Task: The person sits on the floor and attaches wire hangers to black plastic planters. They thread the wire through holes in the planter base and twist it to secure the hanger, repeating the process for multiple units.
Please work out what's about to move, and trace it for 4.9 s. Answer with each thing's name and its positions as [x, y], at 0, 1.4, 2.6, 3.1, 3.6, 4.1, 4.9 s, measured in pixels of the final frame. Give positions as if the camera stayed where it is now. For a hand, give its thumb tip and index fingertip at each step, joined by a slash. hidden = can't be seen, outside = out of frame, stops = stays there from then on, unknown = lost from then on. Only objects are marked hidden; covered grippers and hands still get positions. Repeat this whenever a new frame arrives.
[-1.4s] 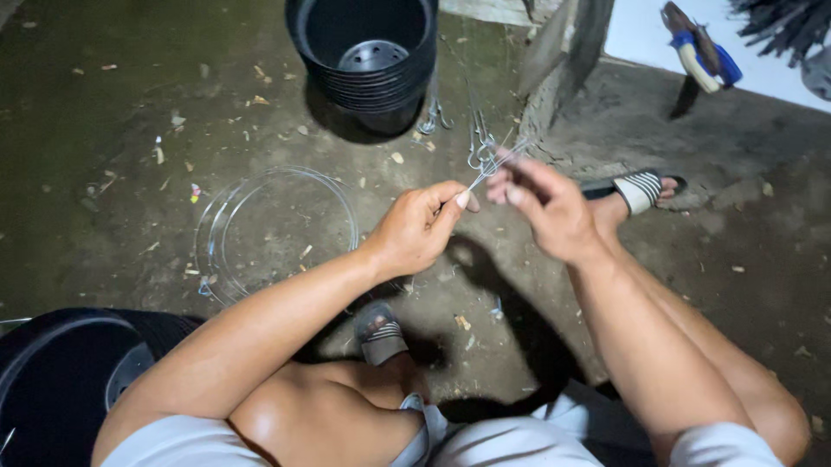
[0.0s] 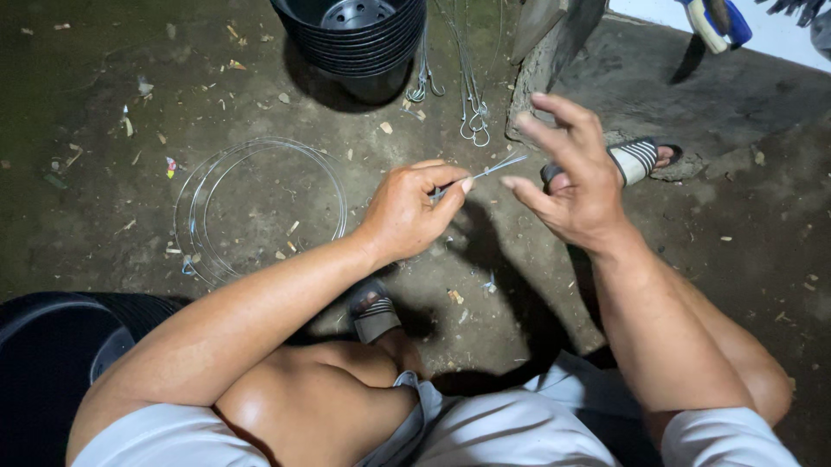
three-legged wire hanger with hook: [470, 179] [476, 184] [430, 209] [487, 181] [459, 191] [468, 197] [454, 188]
left hand: [464, 185]/[467, 179] [468, 194]/[472, 186] [430, 215]/[429, 215] [452, 184]/[447, 173] [449, 170]/[454, 160] [459, 183]/[464, 172] [427, 147]/[427, 133]
right hand: [505, 181]/[522, 124] [489, 193]/[491, 182] [520, 210]/[531, 169] [488, 199]/[477, 195] [476, 220]/[465, 210] [475, 202]/[472, 204] [476, 223]/[473, 219]

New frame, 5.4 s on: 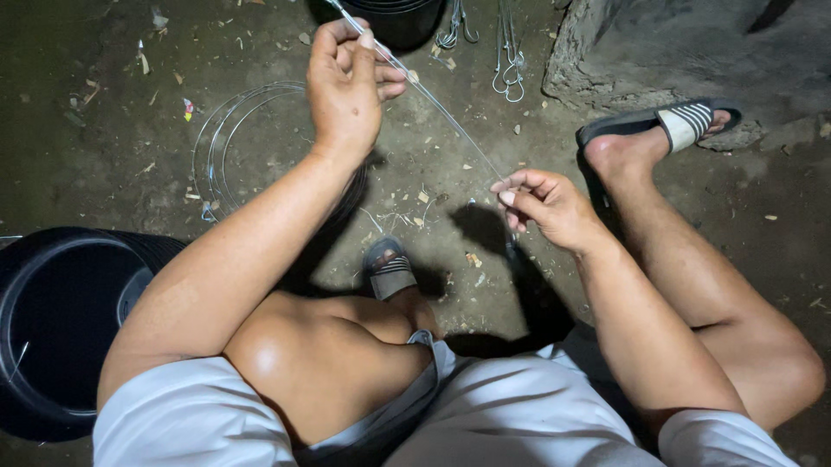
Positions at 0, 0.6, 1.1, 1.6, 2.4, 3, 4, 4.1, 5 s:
three-legged wire hanger with hook: [439, 106] [422, 97] [427, 105] [441, 105] [496, 136] [488, 123] [453, 107] [449, 105] [481, 135]
left hand: [366, 35]/[364, 26] [354, 30]/[354, 26] [354, 37]/[371, 47] [373, 36]/[391, 44] [500, 140]/[504, 120] [493, 139]/[491, 112] [449, 112]/[454, 89] [444, 109]/[449, 90] [477, 166]/[474, 146]
right hand: [506, 200]/[499, 195] [507, 239]/[495, 240] [509, 246]/[500, 237] [501, 236]/[500, 235] [519, 225]/[507, 218] [515, 221]/[502, 213] [520, 250]/[499, 252] [521, 252]/[501, 254] [480, 148]/[484, 140]

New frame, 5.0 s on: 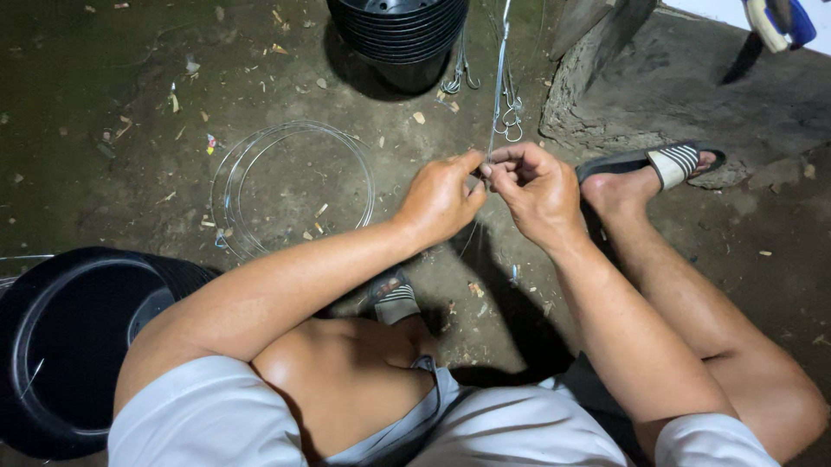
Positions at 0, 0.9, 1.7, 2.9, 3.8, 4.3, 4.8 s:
three-legged wire hanger with hook: [488, 156] [490, 157] [484, 159] [481, 190] [425, 177] [433, 179] [435, 182]
left hand: [484, 185]/[481, 166] [465, 167]/[463, 165] [473, 146]/[475, 142] [491, 145]/[498, 132] [445, 99]/[441, 117] [447, 92]/[442, 109] [453, 96]/[438, 119]
right hand: [487, 168]/[491, 160] [520, 186]/[518, 179] [506, 202]/[501, 193] [500, 215]/[494, 211] [484, 254]/[500, 228] [477, 283]/[485, 274] [473, 279]/[483, 271]

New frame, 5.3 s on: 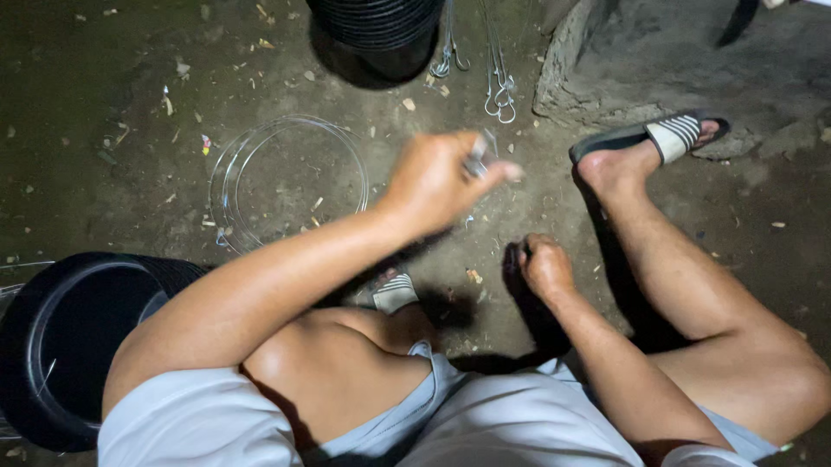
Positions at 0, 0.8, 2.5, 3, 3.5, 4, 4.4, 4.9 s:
three-legged wire hanger with hook: [478, 208] [542, 271] [529, 354] [592, 367] [607, 348] [594, 347] stops
black plastic planter: hidden hidden [482, 46] [458, 217] stops
left hand: [517, 173]/[481, 167] [533, 245]/[542, 225] [470, 24]/[464, 27] [469, 212]/[466, 205] [461, 222]/[461, 214] stops
right hand: [523, 252]/[526, 248] [521, 245]/[518, 239] [526, 259]/[522, 251] [549, 257]/[548, 250] [534, 232]/[529, 219] stops

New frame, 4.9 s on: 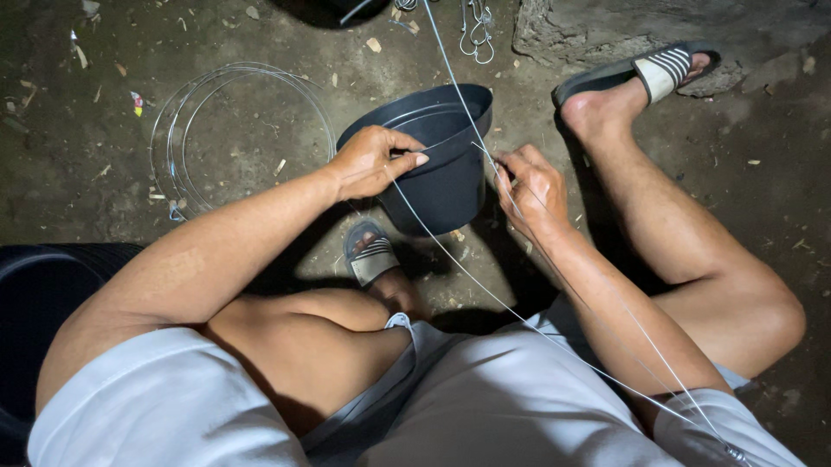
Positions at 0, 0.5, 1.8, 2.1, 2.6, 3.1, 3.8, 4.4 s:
three-legged wire hanger with hook: [565, 285] [556, 289] [523, 323] [523, 324] [515, 332] [554, 330] [617, 336] [493, 158]
left hand: [421, 162]/[421, 153] [421, 162]/[421, 153] [440, 171]/[461, 145] [439, 170]/[461, 146] [442, 175]/[460, 151] [464, 196]/[478, 170] [472, 207]/[488, 179] [473, 202]/[489, 175]
right hand: [499, 167]/[494, 156] [498, 171]/[491, 157] [490, 182]/[484, 166] [489, 182]/[483, 167] [491, 189]/[483, 171] [510, 207]/[508, 199] [511, 211]/[510, 207] [505, 210]/[509, 206]

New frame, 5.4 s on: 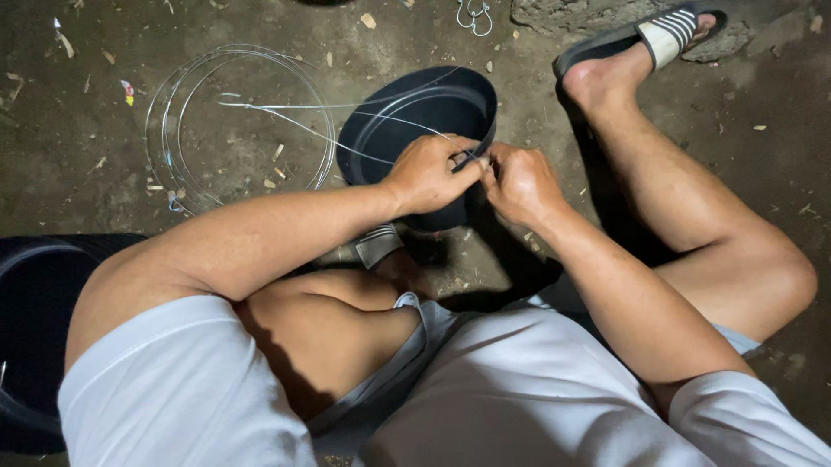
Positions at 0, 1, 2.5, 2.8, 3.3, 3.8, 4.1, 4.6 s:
three-legged wire hanger with hook: [357, 123] [345, 85] [367, 88] [374, 80] [367, 84] [360, 75] [376, 65] [376, 65]
left hand: [478, 165]/[476, 148] [469, 161]/[466, 152] [456, 176]/[453, 166] [459, 171]/[452, 158] [459, 170]/[450, 152] [460, 139]/[455, 152] [459, 129]/[453, 142] [459, 130]/[455, 134]
right hand: [484, 167]/[486, 162] [463, 181]/[471, 174] [465, 181]/[481, 165] [468, 181]/[480, 163] [463, 156]/[468, 151] [467, 157]/[469, 151] [468, 167]/[471, 159] [456, 162]/[473, 161]

